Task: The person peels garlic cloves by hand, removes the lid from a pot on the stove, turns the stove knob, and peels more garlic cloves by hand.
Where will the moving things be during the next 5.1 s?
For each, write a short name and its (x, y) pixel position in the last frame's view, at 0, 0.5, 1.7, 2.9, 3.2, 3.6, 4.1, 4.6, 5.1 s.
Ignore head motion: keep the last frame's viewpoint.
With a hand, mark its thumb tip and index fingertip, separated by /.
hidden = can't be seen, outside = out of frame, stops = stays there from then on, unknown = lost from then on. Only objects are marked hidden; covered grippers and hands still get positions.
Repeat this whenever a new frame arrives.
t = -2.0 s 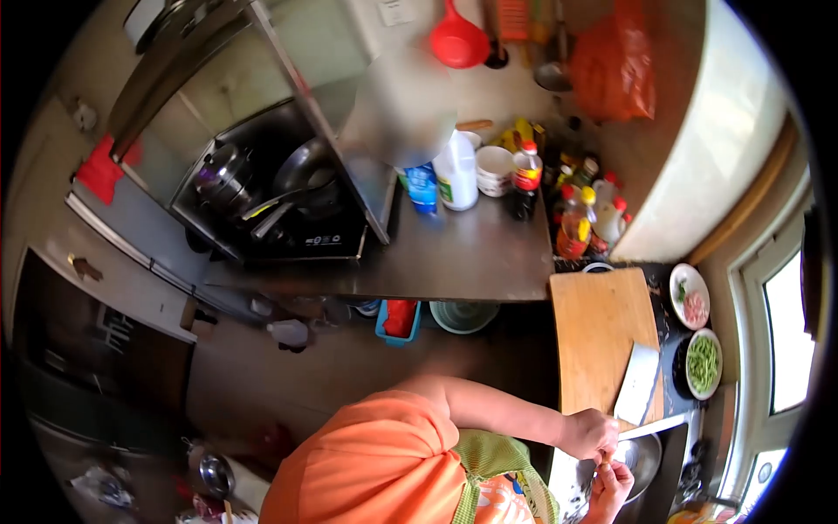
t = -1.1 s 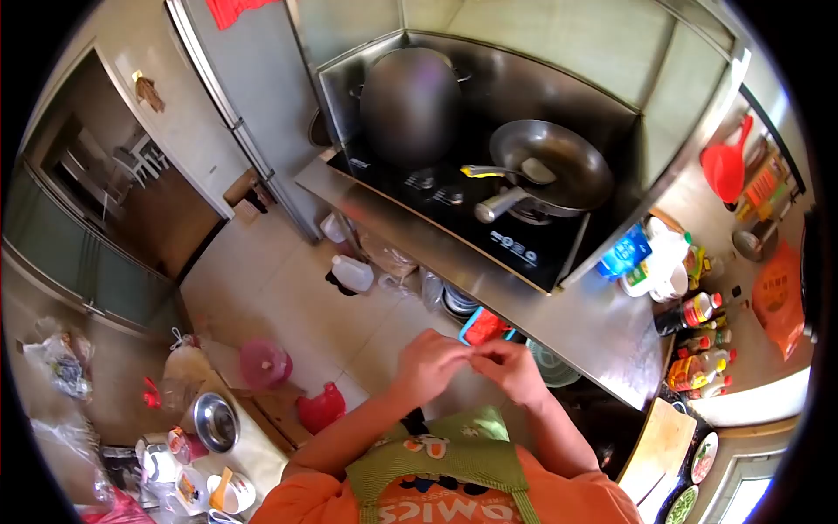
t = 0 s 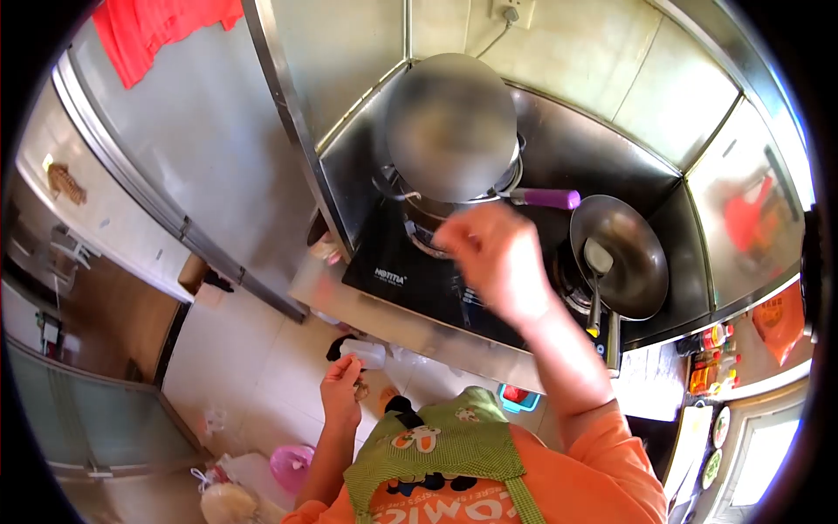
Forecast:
steel pot lid: hidden (450, 140) (620, 234) (613, 256) stops
garlic bulb: (361, 390) (307, 361) (342, 344) (327, 358) (312, 369) (303, 377) stops
left hand: (354, 361)/(354, 356) (304, 335)/(305, 331) (341, 316)/(343, 314) (330, 333)/(334, 328) (314, 345)/(317, 339) (302, 352)/(307, 349) stops
right hand: (446, 238)/(454, 234) (456, 119)/(477, 107) (635, 215)/(652, 216) (482, 293)/(499, 278) (479, 297)/(493, 282) (484, 298)/(495, 284) unknown

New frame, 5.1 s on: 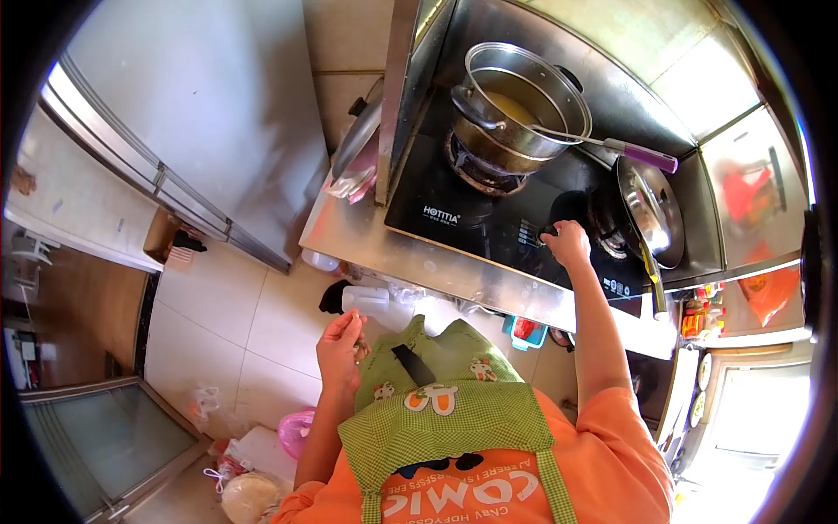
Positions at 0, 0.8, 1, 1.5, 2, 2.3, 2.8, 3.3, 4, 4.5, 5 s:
small garlic clove: (361, 316) hidden hidden hidden hidden hidden hidden (675, 474) (688, 480) (694, 483) (692, 486)
garlic bulb: (360, 351) (363, 344) (363, 342) (371, 335) hidden hidden hidden (668, 472) hidden hidden hidden
left hand: (356, 319)/(356, 313) (359, 312)/(359, 305) (361, 310)/(360, 304) (370, 304)/(370, 296) (491, 311)/(496, 296) (545, 347)/(554, 336) (636, 431)/(648, 429) (674, 470)/(674, 469) (695, 471)/(699, 473) (694, 481)/(697, 484) (691, 484)/(693, 486)
right hand: (546, 236)/(558, 228) (544, 236)/(559, 228) (544, 236)/(560, 229) (546, 236)/(560, 230) (502, 306)/(496, 311) (554, 347)/(547, 347) (639, 434)/(633, 433) (675, 478)/(675, 478) (697, 474)/(695, 473) (693, 484)/(692, 483) (693, 488)/(691, 487)

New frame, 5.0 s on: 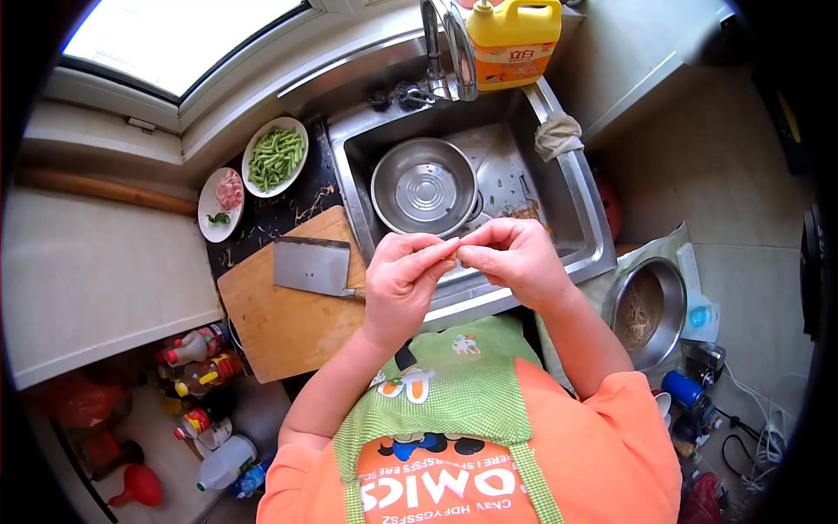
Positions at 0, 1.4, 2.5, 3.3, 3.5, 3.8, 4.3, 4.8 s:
small garlic clove: (456, 255) (431, 245) (437, 250) (428, 248) (427, 252) (432, 264) (438, 272) (430, 261)
garlic bulb: hidden (415, 288) (411, 281) (398, 274) stops
left hand: (448, 262)/(453, 240) (420, 249)/(429, 232) (426, 253)/(426, 240) (419, 258)/(423, 236) (425, 265)/(422, 241) (422, 263)/(428, 252) (433, 275)/(426, 268) (430, 271)/(419, 258)
right hand: (466, 251)/(460, 250) (458, 241)/(451, 243) (450, 258)/(450, 253) (466, 235)/(473, 255) (445, 253)/(445, 258) (445, 261)/(438, 261) (447, 270)/(443, 269) (440, 261)/(439, 259)

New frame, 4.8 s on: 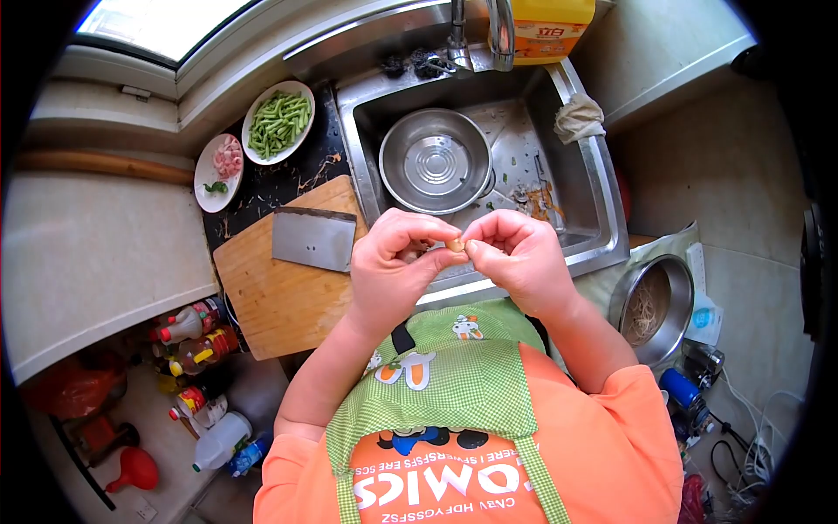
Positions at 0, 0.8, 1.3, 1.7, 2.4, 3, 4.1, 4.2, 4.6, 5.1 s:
small garlic clove: (456, 245) (446, 233) (450, 236) (453, 238) (456, 243) hidden (440, 245) (440, 246) (444, 255) (441, 268)
garlic bulb: (414, 252) hidden hidden (433, 278) hidden hidden (417, 288) (419, 290) (406, 266) (416, 279)
left hand: (455, 256)/(445, 241) (443, 237)/(454, 212) (441, 247)/(465, 226) (453, 253)/(459, 222) (443, 246)/(460, 227) (444, 264)/(470, 243) (426, 247)/(435, 230) (428, 249)/(437, 232) (445, 267)/(437, 241) (442, 278)/(434, 264)
right hand: (468, 246)/(466, 243) (468, 243)/(468, 237) (469, 243)/(464, 239) (468, 247)/(469, 242) (469, 243)/(465, 232) (474, 253)/(468, 252) (477, 230)/(487, 227) (467, 247)/(477, 237) (463, 266)/(464, 248) (467, 276)/(462, 270)

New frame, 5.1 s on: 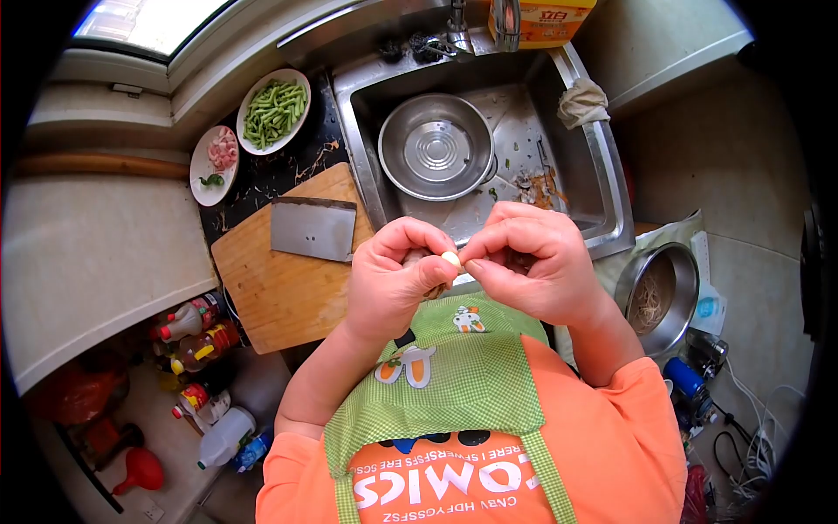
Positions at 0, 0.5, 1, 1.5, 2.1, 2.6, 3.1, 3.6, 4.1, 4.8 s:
small garlic clove: (450, 259) (456, 268) (444, 252) (447, 260) (386, 258) (343, 270) (321, 277) stops
garlic bulb: (422, 270) (415, 267) (410, 271) (400, 274) (353, 277) (392, 256) (431, 235) (452, 235) (421, 243) hidden
plump garlic clove: hidden hidden hidden hidden hidden hidden (442, 225) (467, 222) (495, 206) (454, 230)
left hand: (449, 269)/(440, 254) (461, 282)/(445, 255) (442, 264)/(435, 237) (445, 274)/(442, 250) (392, 267)/(384, 254) (317, 274)/(307, 267) (433, 251)/(428, 203) (469, 252)/(460, 204) (429, 234)/(423, 198) (456, 242)/(456, 208)
right hand: (477, 266)/(472, 261) (478, 268)/(478, 267) (486, 242)/(504, 239) (474, 259)/(477, 256) (463, 255)/(469, 248) (460, 205)/(450, 215) (466, 224)/(470, 205) (463, 232)/(475, 214) (513, 186)/(490, 200) (476, 240)/(475, 230)

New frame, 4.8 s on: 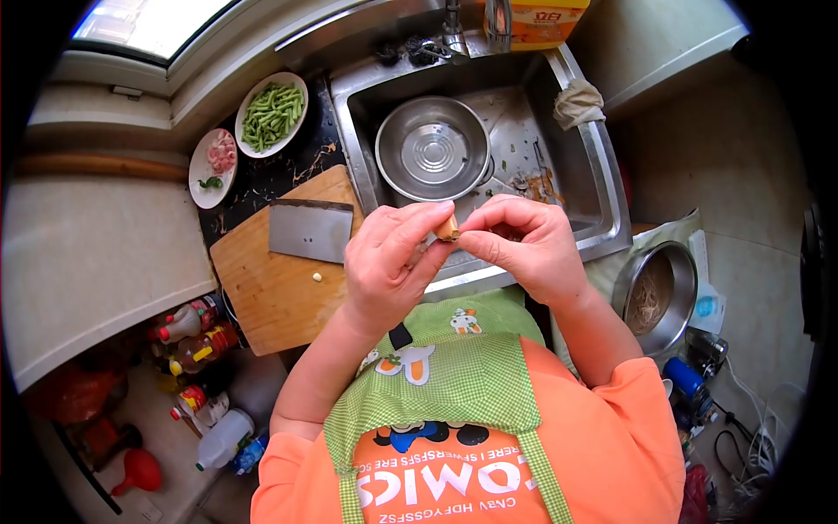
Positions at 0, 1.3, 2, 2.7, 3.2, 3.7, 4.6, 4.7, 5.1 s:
plump garlic clove: (446, 228) (433, 222) (468, 245) (437, 217) (456, 234) (459, 246) (443, 236) (450, 240) (455, 252)
left hand: (449, 239)/(448, 206) (421, 226)/(444, 200) (464, 258)/(479, 223) (427, 219)/(441, 192) (462, 247)/(461, 210) (465, 263)/(460, 222) (440, 248)/(437, 224) (448, 249)/(443, 227) (447, 258)/(448, 238)
right hand: (468, 236)/(467, 227) (484, 249)/(482, 246) (489, 250)/(487, 245) (492, 234)/(488, 232) (486, 234)/(485, 220) (484, 237)/(487, 232) (485, 237)/(484, 223) (475, 245)/(477, 230) (477, 244)/(477, 242)

